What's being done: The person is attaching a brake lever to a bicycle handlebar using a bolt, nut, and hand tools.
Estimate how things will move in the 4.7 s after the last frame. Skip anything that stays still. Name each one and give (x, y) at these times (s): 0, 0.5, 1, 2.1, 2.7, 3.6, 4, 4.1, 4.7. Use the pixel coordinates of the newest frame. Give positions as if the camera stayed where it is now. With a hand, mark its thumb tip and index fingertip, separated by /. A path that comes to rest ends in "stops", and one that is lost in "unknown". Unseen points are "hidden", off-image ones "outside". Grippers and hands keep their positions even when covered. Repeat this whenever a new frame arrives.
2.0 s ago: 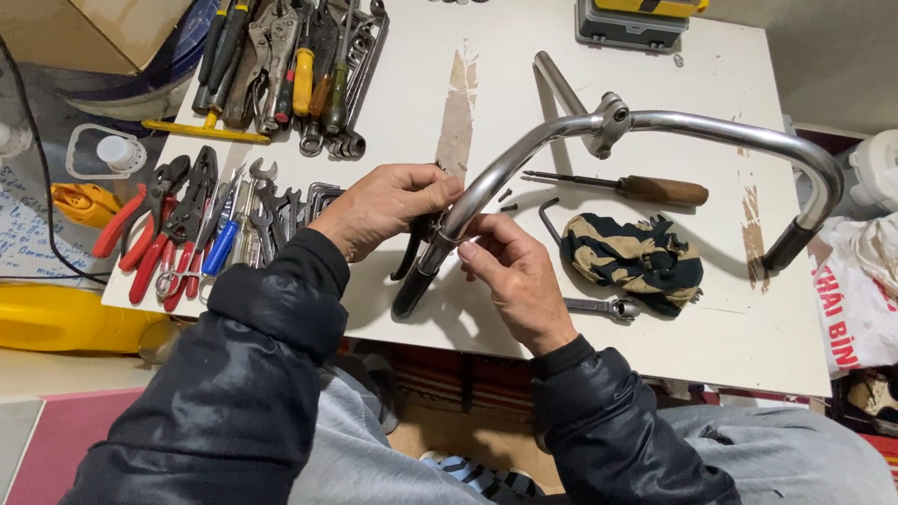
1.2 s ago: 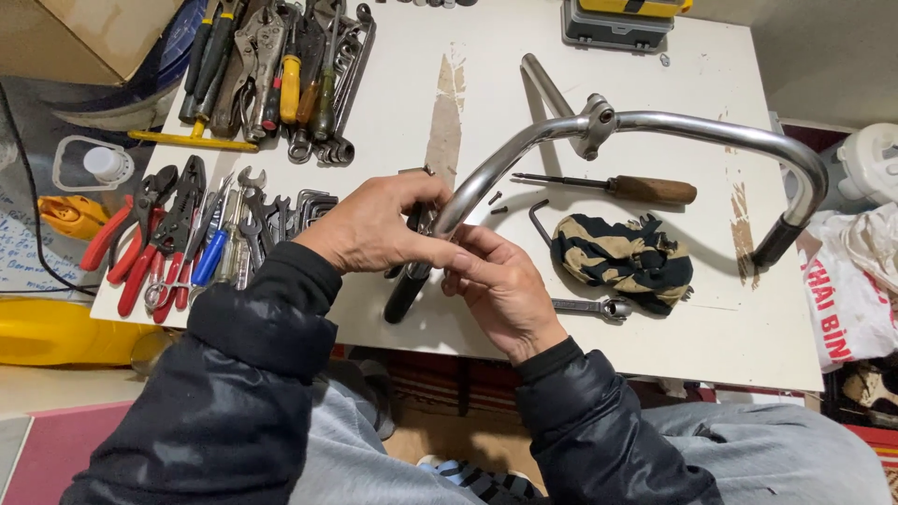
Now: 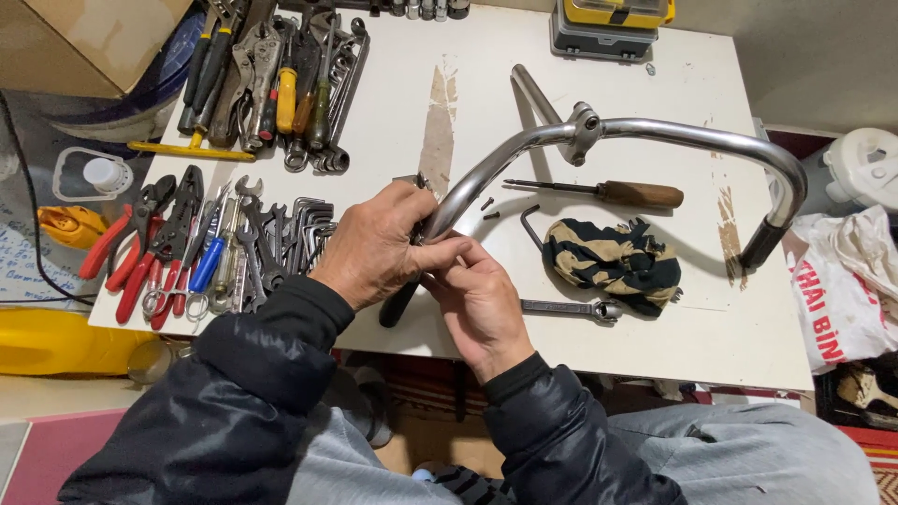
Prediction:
left hand: (461, 244)/(426, 232) (463, 245)/(425, 235) (461, 243)/(425, 236) (459, 248)/(423, 238) (446, 272)/(428, 232) (452, 257)/(424, 241) stops
right hand: (433, 263)/(433, 238) (436, 265)/(436, 239) (436, 260)/(436, 236) (436, 253)/(427, 232) (437, 231)/(428, 230) (443, 236)/(431, 239) (438, 224)/(434, 245) (442, 239)/(435, 244) (442, 246)/(432, 244)

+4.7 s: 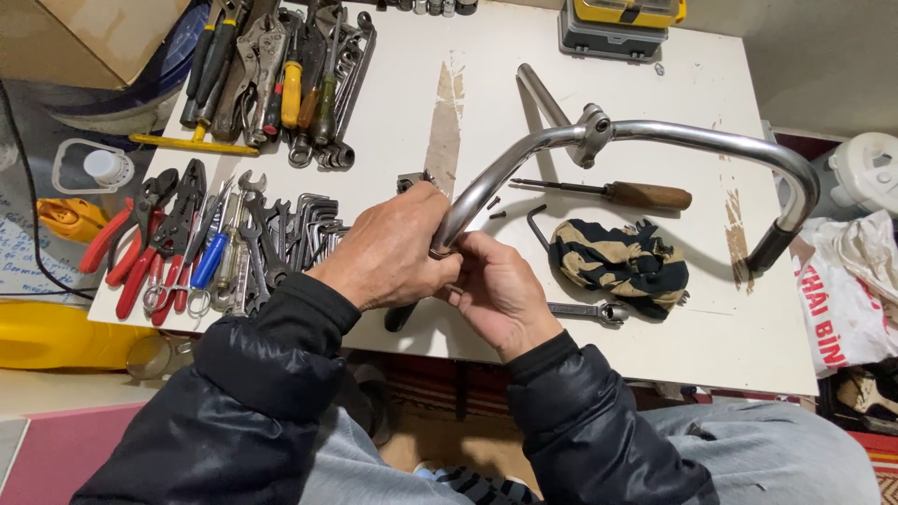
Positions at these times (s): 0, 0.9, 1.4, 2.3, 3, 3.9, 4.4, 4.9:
black brake lever: hidden (422, 236) (417, 235) (415, 235) (415, 232) (415, 234) (412, 233) (409, 250)
small dark bolt: (497, 215) (497, 215) (497, 215) (499, 216) (461, 266) (460, 262) stops
left hand: (467, 261)/(435, 244) (459, 270)/(436, 246) (456, 278)/(440, 248) (452, 278)/(441, 241) (460, 280)/(446, 243) (457, 279)/(441, 243) (456, 276)/(438, 243) (465, 197)/(432, 243)
right hand: (451, 244)/(442, 241) (453, 244)/(441, 243) (485, 237)/(480, 239) (508, 219)/(506, 221) (467, 274)/(463, 279) (463, 275)/(464, 278) (468, 263)/(462, 266) (465, 266)/(459, 270)

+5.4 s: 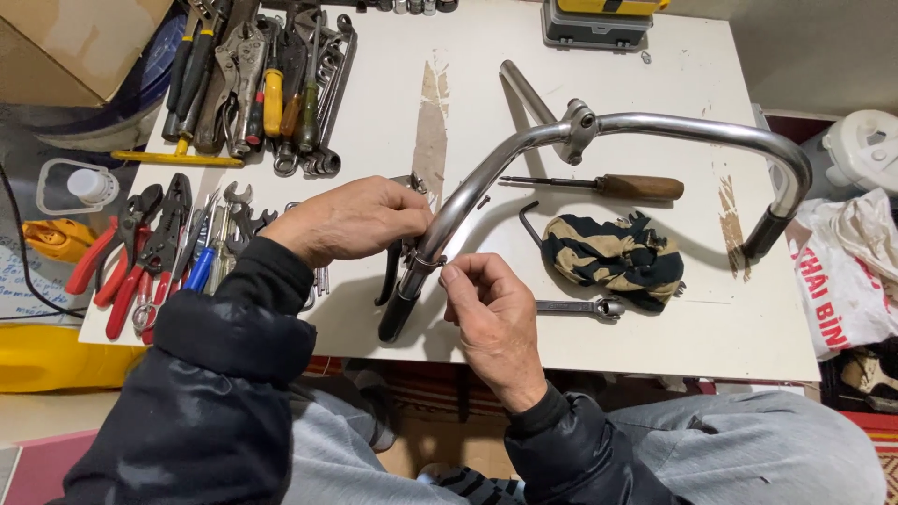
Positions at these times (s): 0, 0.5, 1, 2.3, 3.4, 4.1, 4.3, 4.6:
black brake lever: (394, 261) (391, 259) (393, 256) (395, 254) (389, 268) (371, 260) (363, 259) (352, 254)
curved metal clamp band: (428, 262) (426, 265) (426, 268) (426, 264) (424, 263) (425, 273) (426, 273) (454, 279)
small dark bolt: (442, 262) (440, 265) (440, 266) hidden hidden (441, 266) (441, 266) (468, 270)
small metal nut: hidden hidden hidden hidden hidden (427, 208) (416, 200) (403, 184)
left hand: (437, 222)/(434, 243) (438, 239)/(438, 239) (437, 245)/(437, 238) (435, 241)/(439, 246) (434, 234)/(447, 235) (429, 197)/(431, 196) (409, 191)/(417, 186) (397, 178)/(403, 170)
right hand: (451, 272)/(446, 277) (449, 274)/(444, 277) (450, 271)/(445, 274) (449, 270)/(448, 276) (448, 271)/(447, 256) (441, 281)/(445, 274) (447, 280)/(447, 271) (483, 276)/(479, 270)

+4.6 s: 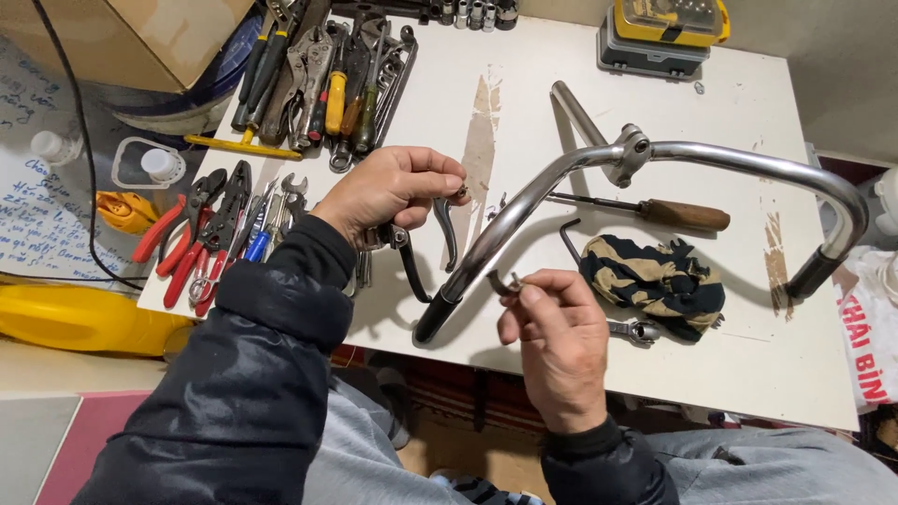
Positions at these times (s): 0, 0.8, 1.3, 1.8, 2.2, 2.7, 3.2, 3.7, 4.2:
black brake lever: (404, 252) (398, 254) (397, 246) (408, 250) (482, 255) (487, 259) (493, 260) (489, 255) (451, 250)
curved metal clamp band: (502, 286) hidden hidden hidden (459, 310) stops
small metal nut: (460, 191) (442, 176) (440, 169) (438, 160) (436, 160) (440, 157) (445, 160) hidden hidden
left hand: (456, 184)/(461, 177) (439, 161)/(454, 167) (435, 151)/(429, 169) (436, 146)/(431, 165) (431, 157)/(449, 146) (432, 148)/(451, 151) (439, 148)/(455, 158) (492, 189)/(487, 219) (479, 178)/(464, 188)
right hand: (529, 287)/(526, 280) (473, 315)/(481, 319) (471, 290)/(476, 281) (413, 282)/(417, 236) (463, 289)/(474, 249) (470, 291)/(478, 258) (479, 292)/(486, 256) (470, 295)/(483, 275) (507, 285)/(513, 247)

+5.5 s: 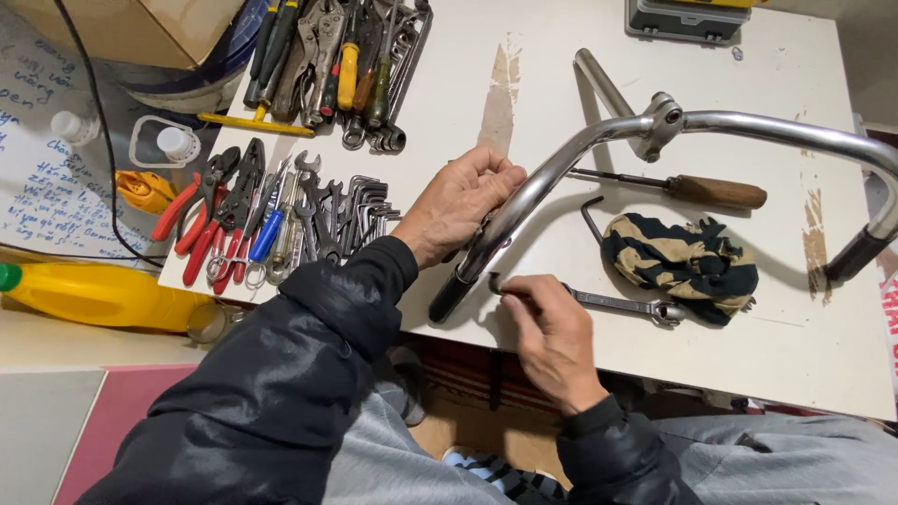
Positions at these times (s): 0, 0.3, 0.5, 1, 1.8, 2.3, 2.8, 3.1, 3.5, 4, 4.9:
black brake lever: (470, 241) (468, 239) (460, 247) (463, 243) (464, 248) (452, 260) stops
curved metal clamp band: (495, 283) (485, 291) (473, 277) (459, 269) (463, 264) (473, 262) stops
left hand: (520, 171)/(512, 187) (510, 181)/(494, 200) (508, 182)/(496, 199) (500, 184)/(487, 197) (507, 183)/(495, 199) (512, 187)/(503, 207) (518, 196)/(513, 209) (519, 196)/(512, 213) (521, 201)/(512, 216) (520, 204)/(512, 217) (519, 214)/(514, 225)
right hand: (506, 296)/(500, 287) (507, 306)/(496, 298) (488, 291)/(484, 281) (464, 282)/(463, 272) (470, 283)/(472, 271) (488, 277)/(493, 266) (484, 274)/(491, 247) (488, 277)/(493, 250) (489, 276)/(499, 253) (486, 277)/(491, 272) (494, 269)/(494, 253)

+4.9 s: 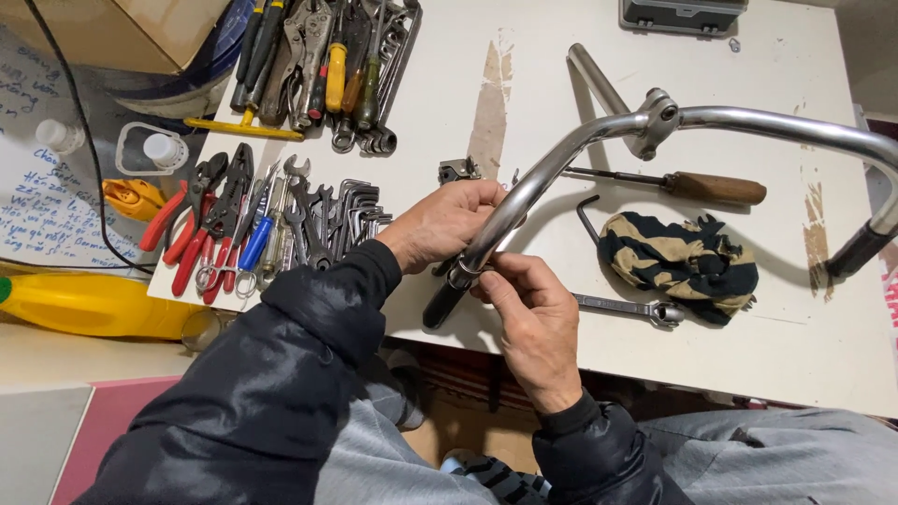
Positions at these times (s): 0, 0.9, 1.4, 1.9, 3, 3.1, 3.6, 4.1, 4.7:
chrome bicycle handlebar with stem: (654, 121) (654, 121) (656, 122) (609, 85) (587, 76) stops
black brake lever: (446, 265) hidden hidden hidden (491, 279) (487, 278) (475, 289) stops
curved metal clamp band: (466, 269) (469, 269) (464, 273) (497, 284) (524, 291) stops
left hand: (512, 216)/(507, 227) (504, 189)/(515, 192) (535, 148)/(546, 168) (515, 142)/(538, 160) (531, 252)/(528, 247) (527, 249)/(525, 251) (510, 259)/(510, 260) (511, 272)/(508, 263) (524, 260)/(517, 255)
right hand: (487, 273)/(487, 257) (489, 273)/(489, 255) (489, 271)/(489, 253) (517, 273)/(515, 254) (544, 281)/(539, 265) (542, 280)/(537, 263) (541, 273)/(533, 262) (541, 275)/(539, 272) (540, 271)/(538, 271)

